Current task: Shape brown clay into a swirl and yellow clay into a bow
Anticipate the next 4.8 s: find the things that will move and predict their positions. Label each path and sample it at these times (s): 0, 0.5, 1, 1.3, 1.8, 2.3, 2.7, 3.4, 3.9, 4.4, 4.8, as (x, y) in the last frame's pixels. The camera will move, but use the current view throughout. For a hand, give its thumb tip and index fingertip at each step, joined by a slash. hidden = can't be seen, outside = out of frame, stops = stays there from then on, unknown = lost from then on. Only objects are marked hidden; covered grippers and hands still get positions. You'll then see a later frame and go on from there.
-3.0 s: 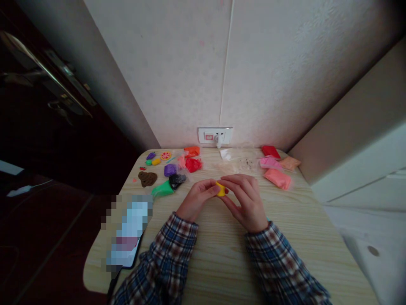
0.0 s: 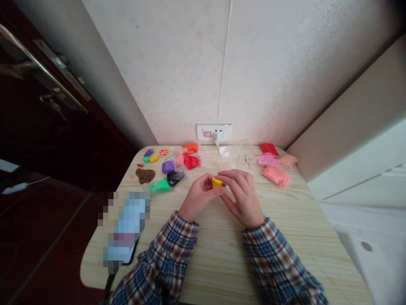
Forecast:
left hand: (228, 186)/(222, 185) (224, 182)/(229, 187) (222, 182)/(230, 188) (223, 185)/(226, 186) (226, 185)/(225, 186) (223, 183)/(227, 186) (223, 185)/(225, 185) (222, 184)/(227, 186) (222, 185)/(224, 185) (227, 187)/(224, 182) (220, 183)/(215, 179)
right hand: (219, 190)/(215, 178) (219, 191)/(216, 178) (219, 191)/(216, 178) (218, 191)/(215, 179) (217, 192)/(213, 180) (217, 192)/(215, 178) (217, 192)/(213, 177) (216, 194)/(213, 177) (214, 196)/(213, 175) (226, 183)/(224, 178) (225, 184)/(226, 171)

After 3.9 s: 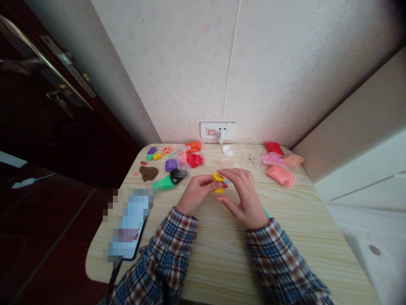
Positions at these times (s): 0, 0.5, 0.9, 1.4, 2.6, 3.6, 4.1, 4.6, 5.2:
yellow clay piece: (218, 182) (226, 182) (224, 177) (224, 179) (224, 175) (224, 178) (225, 175) (224, 180) (229, 179)
left hand: (226, 183)/(227, 183) (230, 185)/(227, 181) (223, 181)/(218, 178) (219, 177)/(216, 177) (224, 181)/(220, 169) (214, 172)/(213, 170) (221, 179)/(217, 171) (221, 178)/(216, 179) (229, 190)/(227, 189)
right hand: (217, 195)/(216, 173) (230, 181)/(227, 176) (228, 183)/(229, 170) (232, 178)/(231, 176) (227, 181)/(227, 172) (232, 179)/(233, 177) (227, 180)/(227, 174) (229, 179)/(231, 184) (230, 177)/(230, 175)

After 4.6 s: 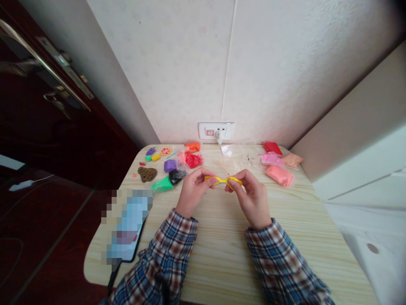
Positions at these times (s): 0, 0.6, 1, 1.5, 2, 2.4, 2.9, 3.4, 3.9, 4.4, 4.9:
yellow clay piece: (223, 180) (229, 180) (226, 180) (228, 184) (225, 185) (213, 174) (218, 178) (219, 200) (227, 206) (226, 205) (226, 193)
left hand: (220, 178)/(215, 179) (228, 190)/(227, 190) (221, 183)/(223, 189) (227, 192)/(227, 188) (227, 188)/(225, 191) (215, 174)/(216, 178) (218, 177)/(219, 184) (222, 197)/(222, 203) (223, 217)/(223, 198) (217, 213)/(226, 201) (222, 205)/(227, 186)
right hand: (228, 180)/(231, 185) (230, 178)/(229, 175) (231, 179)/(230, 179) (232, 178)/(230, 177) (249, 169)/(241, 166) (218, 187)/(220, 192) (213, 191)/(219, 202) (225, 199)/(229, 199) (234, 204)/(235, 211) (230, 210)/(226, 199) (236, 203)/(228, 191)

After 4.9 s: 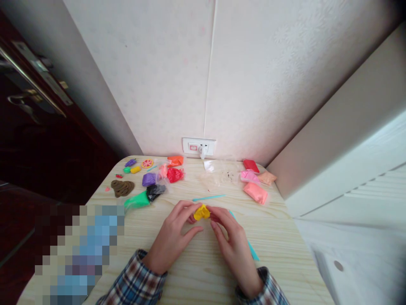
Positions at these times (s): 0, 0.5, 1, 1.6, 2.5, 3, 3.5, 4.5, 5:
yellow clay piece: (202, 213) (197, 199) (193, 198) stops
bag of bright pink clay: (249, 176) (249, 176) (263, 179) (208, 206) (205, 211) (231, 196) (205, 203) (205, 202) (203, 207)
left hand: (199, 225)/(203, 205) (195, 203)/(200, 196) (195, 202)/(196, 185) (205, 214)/(207, 192) (197, 219)/(209, 192) (192, 204)/(196, 191) (204, 211)/(206, 205) (201, 214)/(205, 214) (192, 204)/(194, 209)
right hand: (211, 224)/(204, 210) (249, 186)/(247, 178) (271, 180)/(269, 180) (220, 200)/(213, 198) (213, 210)/(213, 217) (240, 195)/(239, 205) (211, 207)/(208, 206) (206, 212)/(203, 215) (207, 215)/(208, 223)

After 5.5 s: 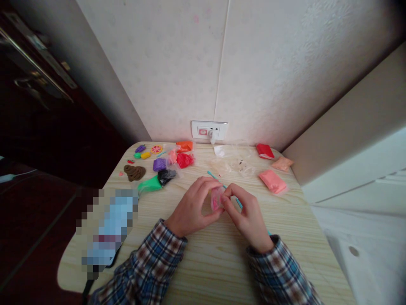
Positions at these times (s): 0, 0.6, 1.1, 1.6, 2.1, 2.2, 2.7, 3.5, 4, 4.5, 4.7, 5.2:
bag of bright pink clay: (217, 199) (212, 205) (209, 202) (205, 198) (199, 196) (198, 197) (197, 200) (205, 201) (204, 202) (202, 202) (203, 204) (206, 209)
thin teal sculpting tool: (219, 182) (219, 182) (219, 182) (219, 182) (217, 179) (222, 178) (236, 187) (225, 193) (225, 197) (224, 202) (222, 203) (214, 206)
left hand: (223, 211)/(224, 188) (218, 209)/(221, 192) (213, 202)/(214, 192) (214, 200)/(210, 197) (214, 196)/(205, 200) (214, 197)/(204, 202) (213, 199)/(202, 204) (216, 206)/(208, 191) (208, 202)/(204, 194) (210, 202)/(203, 195) (209, 203)/(203, 196) (211, 207)/(206, 200)
right hand: (222, 197)/(225, 207) (222, 200)/(226, 212) (215, 203)/(217, 209) (222, 188)/(221, 193) (230, 184)/(228, 187) (232, 183)/(231, 186) (244, 185)/(236, 188) (232, 196)/(226, 195) (227, 198)/(227, 203) (220, 199)/(220, 208) (218, 199)/(220, 211) (217, 201)/(222, 212)

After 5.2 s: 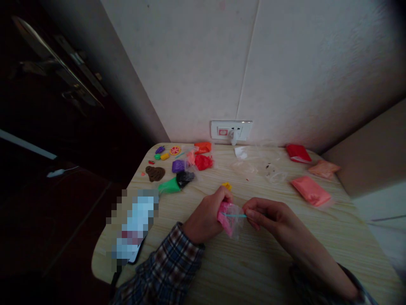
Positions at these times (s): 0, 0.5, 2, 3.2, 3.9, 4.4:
thin teal sculpting tool: (240, 216) (239, 211) (243, 215) (233, 223) (242, 221) (244, 225)
left hand: (235, 216)/(229, 208) (230, 212)/(228, 202) (229, 213)/(222, 203) (237, 213)/(222, 205) (232, 215)/(221, 206) (232, 214)/(225, 209)
right hand: (243, 210)/(249, 224) (245, 205)/(246, 218) (248, 208)/(249, 219) (232, 216)/(237, 232) (246, 216)/(246, 225) (248, 219)/(248, 229)

